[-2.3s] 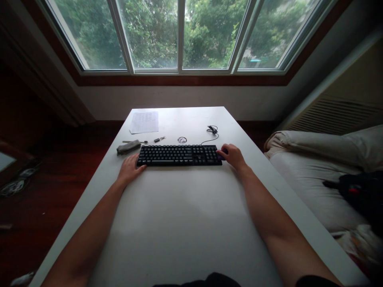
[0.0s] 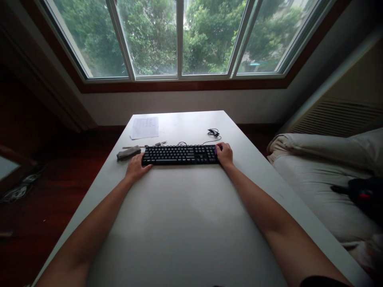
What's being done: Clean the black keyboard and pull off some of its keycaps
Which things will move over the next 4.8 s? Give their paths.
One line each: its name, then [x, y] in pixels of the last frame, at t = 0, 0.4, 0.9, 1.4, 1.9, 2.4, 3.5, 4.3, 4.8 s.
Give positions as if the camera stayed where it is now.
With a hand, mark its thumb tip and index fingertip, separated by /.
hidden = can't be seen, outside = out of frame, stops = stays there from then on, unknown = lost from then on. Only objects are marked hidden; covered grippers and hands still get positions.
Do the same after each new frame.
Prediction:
small purple cleaning brush: [219, 148] [218, 148] [210, 149] [221, 149] [221, 151] [216, 155] [201, 158] [206, 158] [183, 167]
left hand: [151, 165]/[145, 153] [151, 164]/[147, 152] [151, 164]/[147, 153] [151, 165]/[148, 153] [149, 165]/[147, 154] [147, 166]/[146, 155] [147, 166]/[146, 156] [147, 166]/[147, 156] [160, 167]/[163, 161]
right hand: [217, 145]/[216, 146] [217, 143]/[218, 143] [209, 146]/[209, 146] [221, 144]/[221, 145] [220, 147]/[222, 148] [215, 151]/[216, 151] [200, 154]/[200, 154] [206, 153]/[206, 152] [185, 168]/[185, 163]

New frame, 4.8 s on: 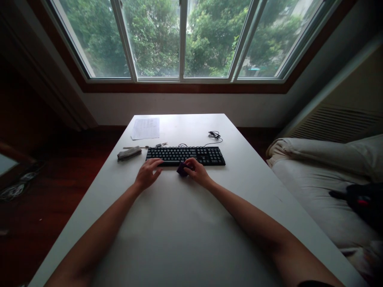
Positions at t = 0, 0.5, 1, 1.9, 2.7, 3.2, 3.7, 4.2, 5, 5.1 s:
small purple cleaning brush: [183, 169] [189, 165] [187, 166] [193, 149] [196, 155] [175, 155] [184, 153] [192, 150] [169, 149] [157, 148]
left hand: [161, 169]/[164, 162] [185, 166]/[184, 166] [181, 165]/[181, 164] [191, 149]/[193, 148] [191, 158]/[198, 157] [168, 156]/[175, 158] [171, 148]/[172, 149] [185, 153]/[191, 152] [164, 152]/[168, 150] [154, 150]/[157, 147]
right hand: [185, 169]/[186, 165] [191, 165]/[192, 161] [189, 166]/[190, 163] [210, 155]/[210, 150] stops

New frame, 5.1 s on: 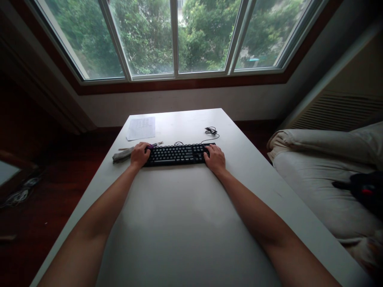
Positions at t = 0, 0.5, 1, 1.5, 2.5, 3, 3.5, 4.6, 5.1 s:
small purple cleaning brush: [149, 148] [117, 144] [124, 148] stops
thin white-handled brush: [126, 149] [126, 149] [134, 148] [140, 147] [139, 148] [137, 146] [138, 134] [139, 142] [131, 145]
left hand: [148, 150]/[151, 147] [130, 149]/[130, 146] [142, 149]/[141, 149] [144, 151]/[146, 148] [143, 149]/[142, 149] [143, 147]/[144, 143] [144, 136]/[144, 134] [147, 164]/[143, 154] [147, 166]/[147, 156]
right hand: [206, 153]/[206, 147] [206, 153]/[206, 147] [206, 153]/[206, 147] [206, 153]/[206, 147] [206, 153]/[206, 147] [206, 152]/[206, 147] [206, 153]/[206, 147] [162, 147]/[161, 147] [153, 147]/[155, 148]

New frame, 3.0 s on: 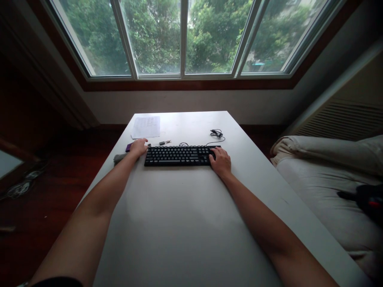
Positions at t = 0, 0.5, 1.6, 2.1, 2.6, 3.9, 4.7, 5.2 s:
thin white-handled brush: [147, 144] [149, 133] [155, 141] [144, 144] [155, 143] [159, 146] [167, 147] [163, 147]
left hand: [147, 146]/[148, 142] [150, 135]/[150, 133] [151, 163]/[148, 153] [152, 165]/[152, 155] [152, 165]/[153, 155] [155, 166]/[157, 157] [153, 168]/[155, 158] [160, 167]/[160, 157]
right hand: [211, 155]/[211, 149] [211, 155]/[211, 149] [168, 146]/[166, 147] [159, 146]/[160, 148] [171, 144]/[171, 146] [181, 147]/[174, 145] [190, 148]/[181, 146] [183, 148]/[175, 146]

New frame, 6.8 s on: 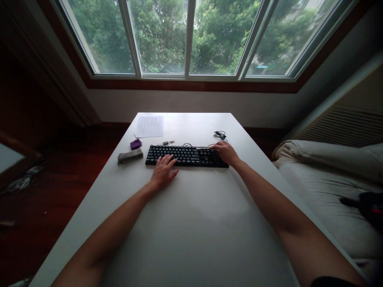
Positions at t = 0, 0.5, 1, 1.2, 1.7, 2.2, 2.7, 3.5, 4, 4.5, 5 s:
thin white-handled brush: [206, 147] [194, 147] [218, 148] [218, 148] [220, 148] [220, 149] [206, 147] [223, 151] [233, 153] [230, 153] [221, 158]
left hand: [177, 170]/[177, 160] [176, 170]/[178, 161] [175, 170]/[178, 161] [175, 170]/[178, 160] [175, 170]/[178, 161] [175, 170]/[178, 161] [174, 170]/[177, 160] [174, 169]/[177, 160] [157, 160]/[156, 155] stops
right hand: [217, 150]/[209, 148] [201, 147]/[198, 148] [226, 149]/[223, 149] [225, 149]/[223, 149] [225, 146]/[227, 150] [226, 145]/[226, 149] [211, 143]/[214, 147] [231, 148]/[231, 151] [239, 151]/[239, 154] [234, 151]/[234, 154] [226, 152]/[226, 155]

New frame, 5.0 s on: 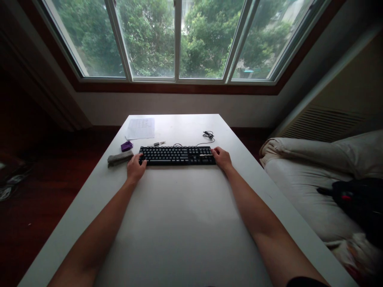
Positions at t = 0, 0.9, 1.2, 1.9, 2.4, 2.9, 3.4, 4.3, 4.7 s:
thin white-handled brush: [208, 155] [212, 152] [215, 152] [210, 153] [214, 154] [212, 153] [222, 154] [203, 153] [202, 153]
right hand: [212, 149]/[213, 152] [216, 147]/[215, 152] [218, 150]/[219, 151] [215, 147]/[217, 152] [219, 148]/[220, 152] [219, 148]/[220, 151] [227, 148]/[227, 152] [207, 150]/[209, 152] [208, 151]/[208, 152]

